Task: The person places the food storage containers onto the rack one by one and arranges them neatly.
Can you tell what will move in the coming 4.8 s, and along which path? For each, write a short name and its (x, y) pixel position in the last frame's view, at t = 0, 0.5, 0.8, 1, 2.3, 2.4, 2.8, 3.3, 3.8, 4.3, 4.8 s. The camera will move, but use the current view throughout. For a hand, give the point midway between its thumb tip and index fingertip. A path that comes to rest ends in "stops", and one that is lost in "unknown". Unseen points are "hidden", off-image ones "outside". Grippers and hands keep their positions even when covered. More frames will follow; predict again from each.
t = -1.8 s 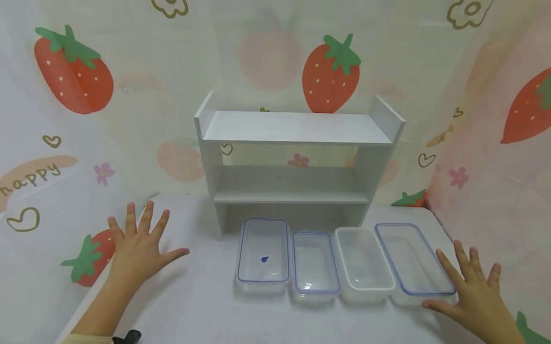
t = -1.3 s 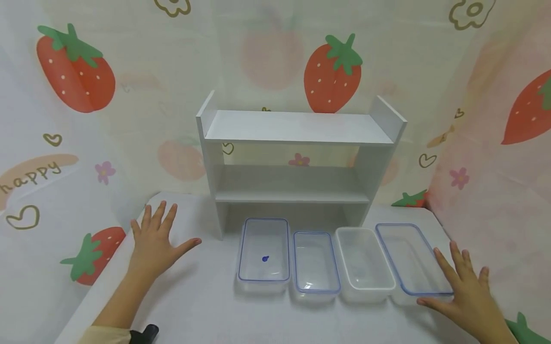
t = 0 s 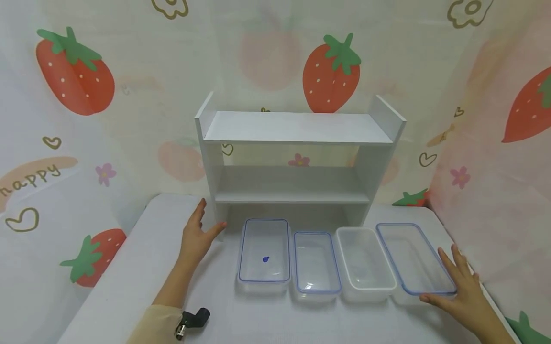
large clear container with light blue trim: (413, 264) (413, 264) (413, 264) (413, 264) (413, 260) (413, 260) (417, 257) (421, 250) (431, 245) (432, 239) (427, 235)
right hand: (416, 265) (414, 269) (413, 272) (411, 274) (414, 271) (415, 270) (419, 266) (423, 263) (435, 257) (438, 254) (438, 253)

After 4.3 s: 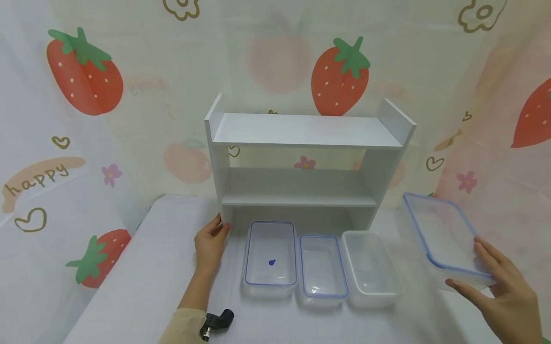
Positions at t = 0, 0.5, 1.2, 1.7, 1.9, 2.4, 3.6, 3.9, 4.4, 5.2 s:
large clear container with light blue trim: (442, 244) (437, 240) (424, 234) (414, 221) (407, 215) (393, 202) (368, 168) (363, 159) (345, 142) (309, 127)
right hand: (448, 259) (448, 258) (438, 254) (428, 240) (423, 235) (408, 220) (387, 185) (384, 174) (363, 154) (319, 136)

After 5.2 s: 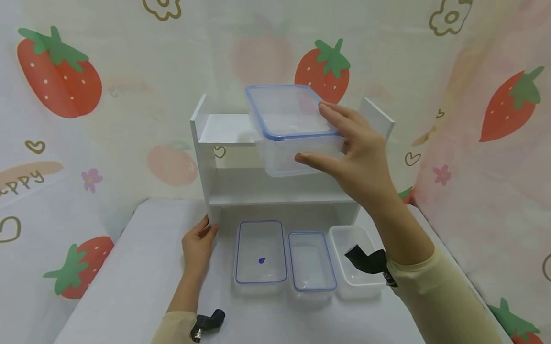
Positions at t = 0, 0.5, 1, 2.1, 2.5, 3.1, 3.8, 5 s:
large clear container with light blue trim: (294, 126) (279, 117) (263, 110) (244, 108) (240, 109) (238, 110) stops
right hand: (303, 134) (285, 125) (269, 118) (248, 116) (243, 117) (242, 117) (240, 117) (255, 127)

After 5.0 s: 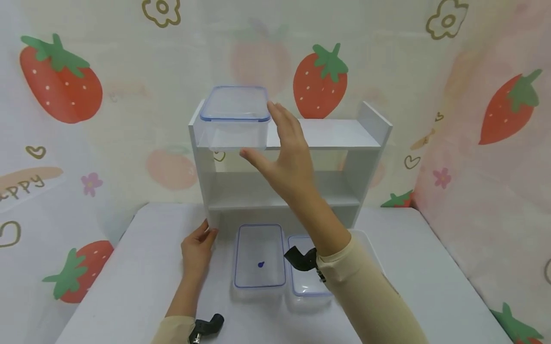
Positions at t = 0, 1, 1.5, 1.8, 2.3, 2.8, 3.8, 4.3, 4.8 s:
right hand: (253, 131) (282, 194) (306, 217) (321, 229) (336, 237) (347, 248) (358, 259) (358, 266) (356, 268)

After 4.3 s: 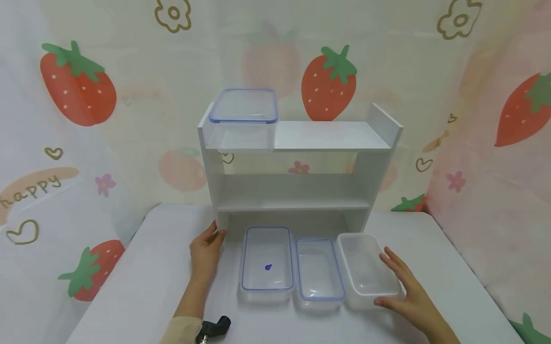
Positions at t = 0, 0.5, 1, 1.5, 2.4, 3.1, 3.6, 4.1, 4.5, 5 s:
clear container with white trim: (368, 269) (368, 269) (368, 269) (368, 269) (370, 268) (372, 263) (370, 257) (371, 249) (369, 239) (372, 234)
right hand: (368, 271) (366, 274) (365, 276) (365, 274) (368, 272) (372, 269) (371, 262) (374, 255) (372, 249) (375, 244)

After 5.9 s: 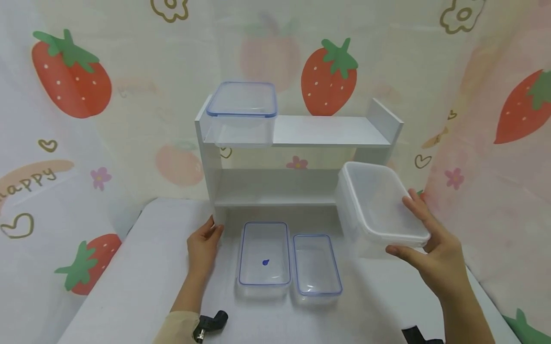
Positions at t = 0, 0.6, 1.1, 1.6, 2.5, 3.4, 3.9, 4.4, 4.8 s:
clear container with white trim: (381, 209) (385, 191) (386, 176) (380, 157) (363, 131) (354, 120) (349, 116) stops
right hand: (385, 222) (391, 201) (391, 182) (389, 163) (371, 133) (361, 121) (354, 115) (353, 114) (351, 112)

